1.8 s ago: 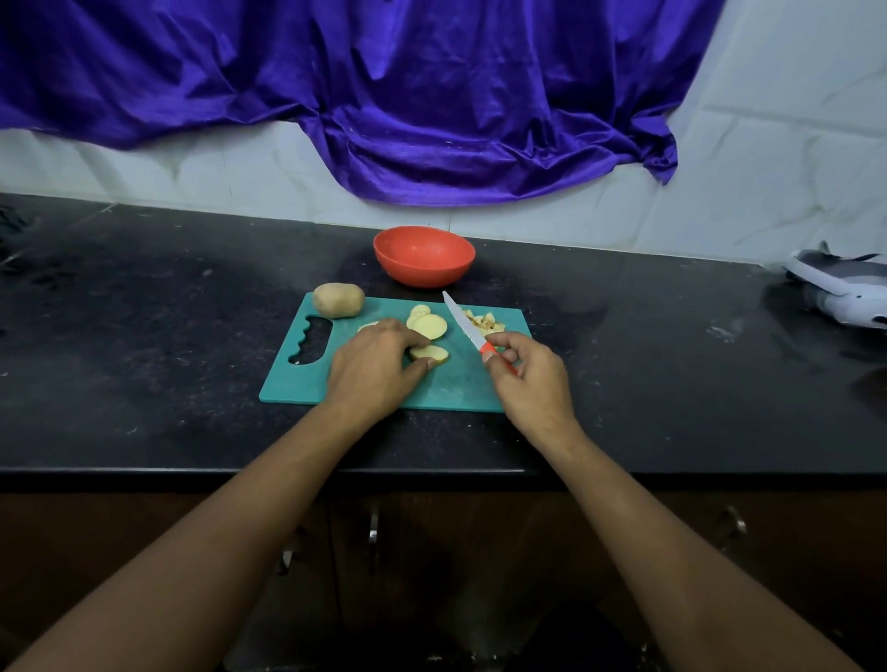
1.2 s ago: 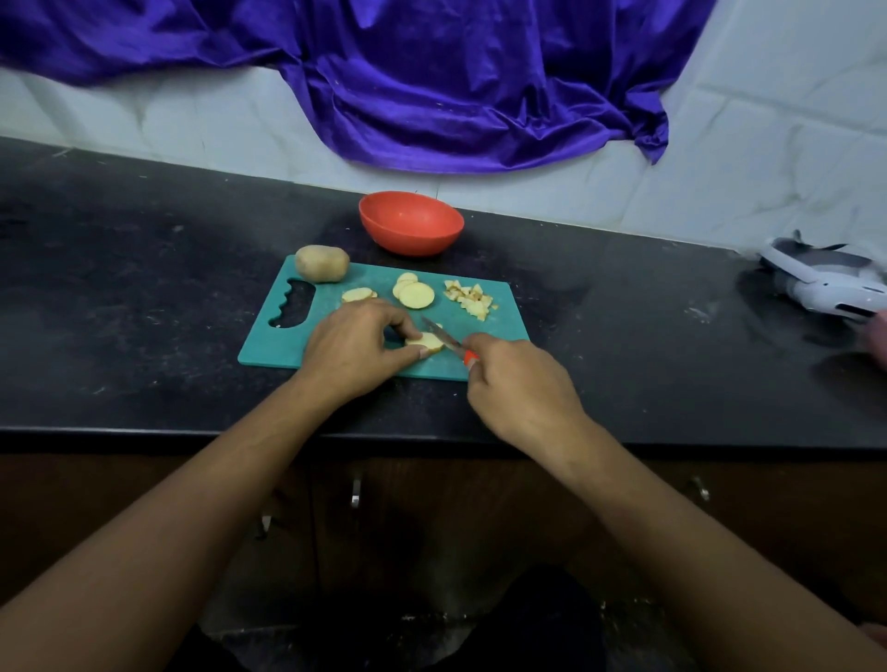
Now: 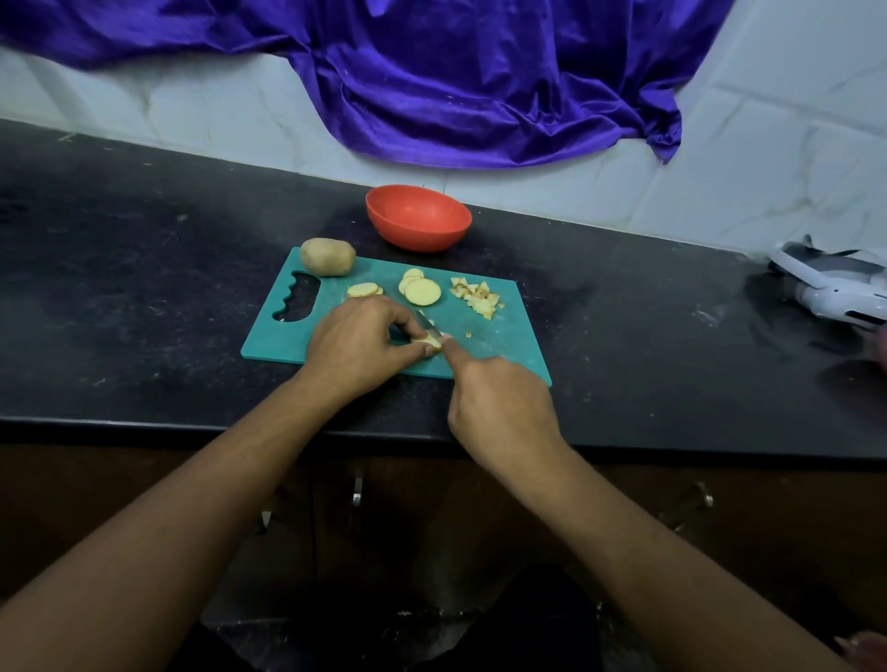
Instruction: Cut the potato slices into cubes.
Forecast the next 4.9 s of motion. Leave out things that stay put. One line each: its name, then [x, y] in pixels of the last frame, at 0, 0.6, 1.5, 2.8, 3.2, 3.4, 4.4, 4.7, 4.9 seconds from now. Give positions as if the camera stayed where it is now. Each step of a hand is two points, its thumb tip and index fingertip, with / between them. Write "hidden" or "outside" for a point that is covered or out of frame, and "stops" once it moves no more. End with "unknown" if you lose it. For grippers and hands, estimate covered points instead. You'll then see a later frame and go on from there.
orange-handled knife: [438, 333] [459, 352] [446, 356] [443, 362] [490, 329] [484, 344] [485, 317] stops
left hand: [434, 344]/[425, 336] [431, 342]/[425, 332] [423, 343]/[418, 339] [415, 343]/[414, 340] [416, 344]/[416, 329] [417, 342]/[417, 330] [421, 359]/[457, 339] [444, 362]/[444, 334] [448, 352]/[435, 323]
right hand: [454, 377]/[448, 318] [465, 354]/[447, 323] [458, 360]/[439, 329] [451, 363]/[437, 333] [502, 337]/[492, 318] [490, 351]/[481, 328] [494, 327]/[486, 302] stops

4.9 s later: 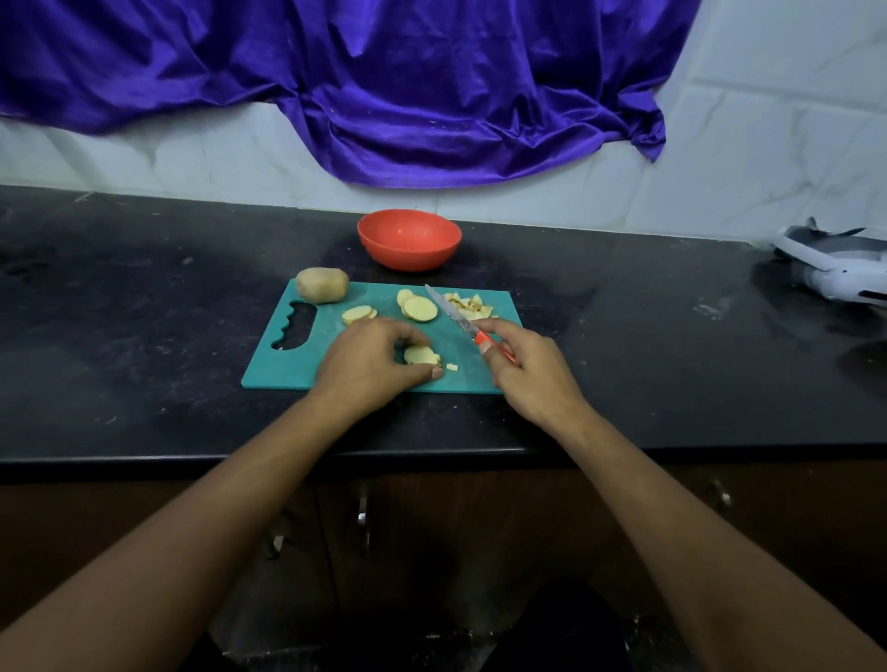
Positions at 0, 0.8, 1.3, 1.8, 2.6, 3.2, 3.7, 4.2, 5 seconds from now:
orange-handled knife: [473, 331] [440, 358] [422, 349] [460, 360] [419, 355] [417, 350] [415, 350] [457, 358] [424, 365]
left hand: [440, 367]/[427, 339] [429, 360]/[415, 336] [420, 360]/[412, 340] [426, 363]/[411, 344] [419, 359]/[412, 344] [419, 361]/[412, 350] [417, 360]/[412, 350] [422, 360]/[409, 347] [420, 361]/[407, 358]
right hand: [481, 341]/[474, 318] [448, 364]/[434, 330] [439, 385]/[429, 330] [469, 364]/[452, 337] [440, 383]/[424, 335] [440, 391]/[424, 336] [440, 390]/[421, 336] [463, 361]/[449, 333] [436, 373]/[416, 336]

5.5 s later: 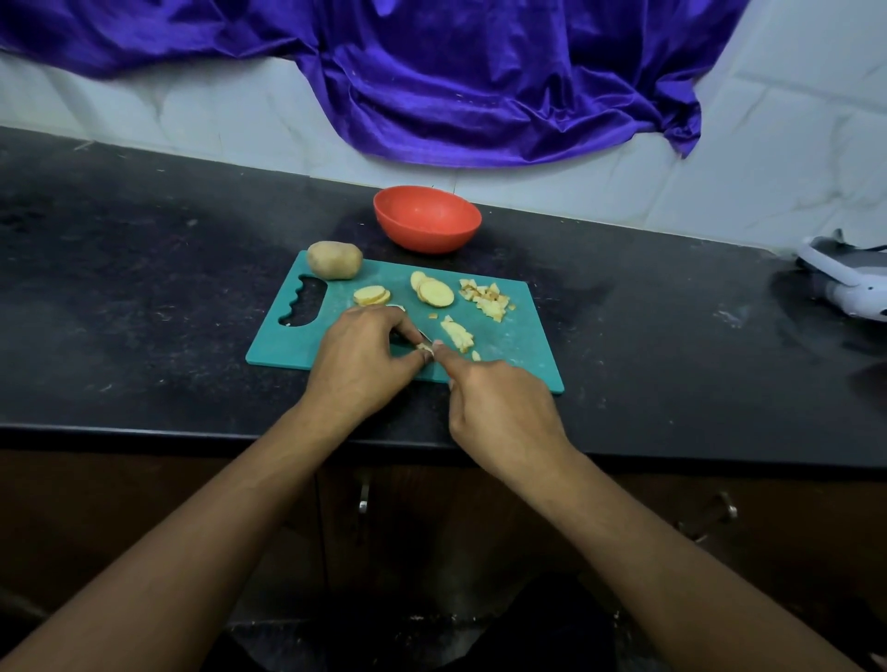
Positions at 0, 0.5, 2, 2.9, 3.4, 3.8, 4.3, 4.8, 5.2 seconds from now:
orange-handled knife: [431, 344] [454, 356] [471, 346] [486, 345] [513, 335] [514, 346] [498, 313] stops
stacked potato slices: [425, 349] [440, 349] [443, 337] [471, 325] [495, 311] [498, 318] hidden hidden hidden
left hand: [429, 348]/[420, 339] [424, 342]/[420, 331] [380, 317]/[410, 305] [375, 295]/[386, 282] [388, 298]/[394, 291] [393, 300]/[398, 294] [408, 305]/[408, 299] [445, 302]/[436, 276] [439, 297]/[432, 294]
right hand: [449, 377]/[433, 322] [462, 365]/[448, 330] [480, 356]/[468, 323] [508, 353]/[487, 324] [533, 345]/[513, 318] [536, 355]/[516, 329] [512, 326]/[505, 302] stops

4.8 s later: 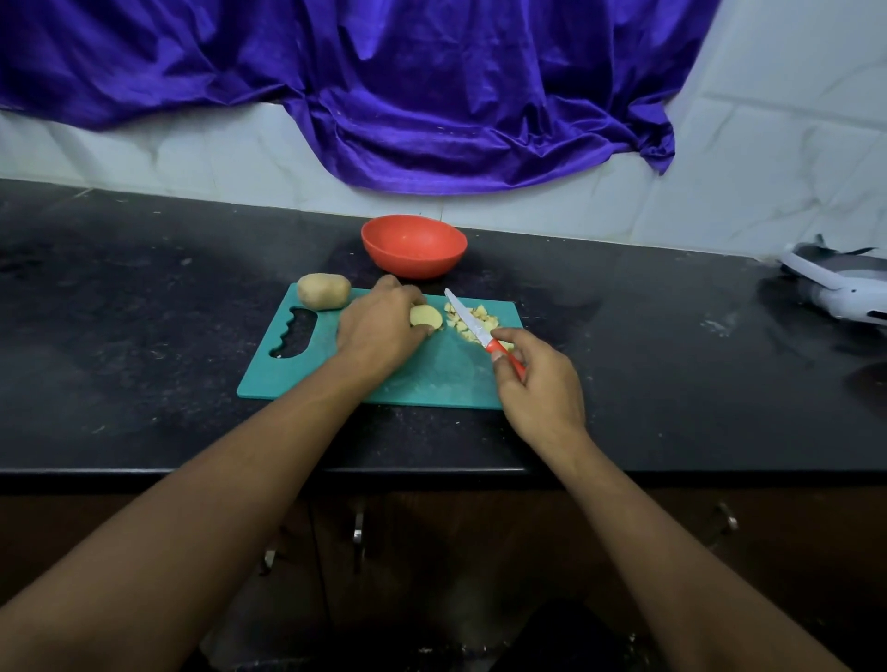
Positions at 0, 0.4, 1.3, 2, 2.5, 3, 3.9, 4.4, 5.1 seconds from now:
orange-handled knife: [486, 338] [485, 341] [483, 343] [493, 356] [474, 359] [454, 377] [470, 358] [454, 378] [469, 380]
round potato slices: [425, 317] [427, 327] [427, 369] [423, 368] [422, 366] [428, 372] stops
left hand: [433, 327]/[423, 301] [425, 323]/[418, 320] [426, 371]/[419, 365] [427, 370]/[417, 359] [428, 368]/[414, 355] [432, 375]/[418, 370] stops
right hand: [500, 349]/[493, 327] [498, 351]/[493, 326] [498, 351]/[494, 329] [503, 361]/[493, 340] [486, 368]/[476, 341] [472, 388]/[453, 351] [481, 361]/[469, 335] [468, 392]/[447, 355] [476, 385]/[462, 353]

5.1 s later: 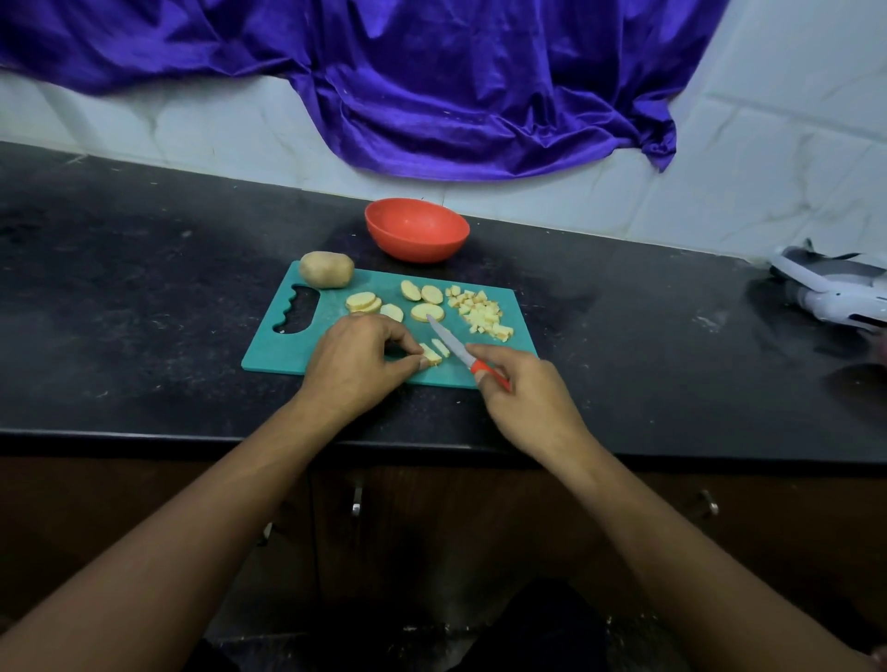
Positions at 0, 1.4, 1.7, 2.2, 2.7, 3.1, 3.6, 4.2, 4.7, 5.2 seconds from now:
orange-handled knife: [471, 362] [448, 373] [446, 372] [440, 375] [457, 365] [498, 330] [499, 330] [493, 334] [489, 335] [484, 366]
left hand: [429, 357]/[421, 352] [418, 357]/[416, 351] [418, 355]/[415, 350] [416, 355]/[414, 351] [415, 356]/[413, 351] [415, 328]/[421, 320] [442, 328]/[453, 332] [405, 364]/[447, 339] [440, 367]/[437, 339] [452, 358]/[426, 333]
right hand: [478, 366]/[464, 336] [460, 381]/[443, 346] [456, 381]/[441, 346] [450, 381]/[435, 340] [468, 369]/[452, 343] [507, 350]/[500, 318] [509, 346]/[502, 317] [504, 346]/[497, 319] [499, 348]/[494, 320] [491, 372]/[483, 335]

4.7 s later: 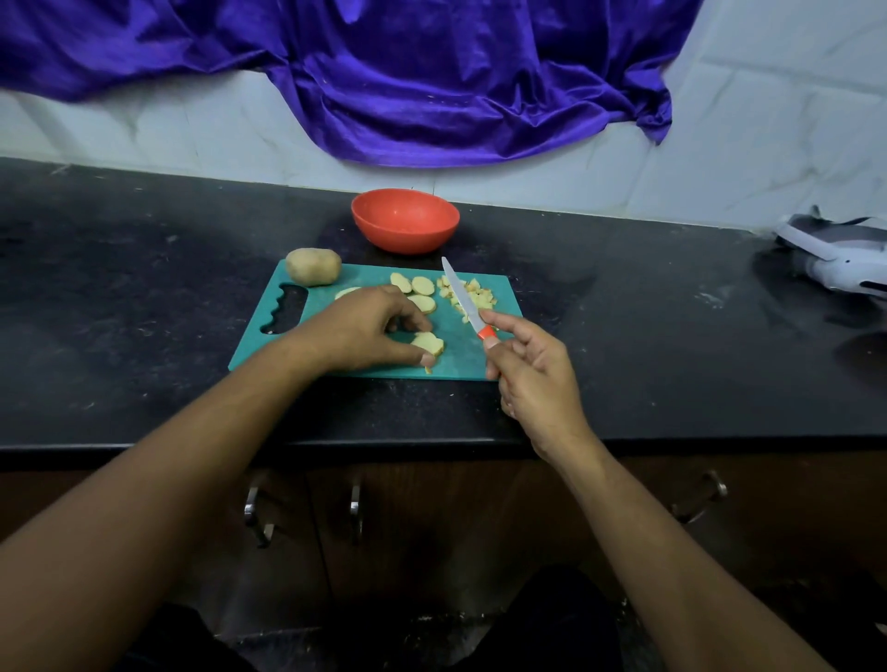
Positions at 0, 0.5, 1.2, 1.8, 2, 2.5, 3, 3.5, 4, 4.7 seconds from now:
orange-handled knife: [480, 324] [476, 357] [469, 353] [493, 344] [498, 352] [517, 381] [516, 360] [469, 354] [440, 347] [444, 346]
left hand: [431, 359]/[428, 331] [444, 350]/[417, 326] [439, 353]/[418, 316] [447, 342]/[420, 309] [436, 345]/[421, 316] [426, 336]/[419, 320] [432, 356]/[417, 316] [430, 354]/[415, 317] [432, 353]/[418, 321] [433, 349]/[419, 334]
right hand: [491, 337]/[484, 308] [483, 362]/[474, 325] [476, 360]/[465, 329] [503, 353]/[490, 326] [520, 366]/[500, 341] [543, 392]/[522, 372] [531, 365]/[512, 346] [480, 356]/[469, 326] [448, 374]/[444, 327] [453, 351]/[441, 315]

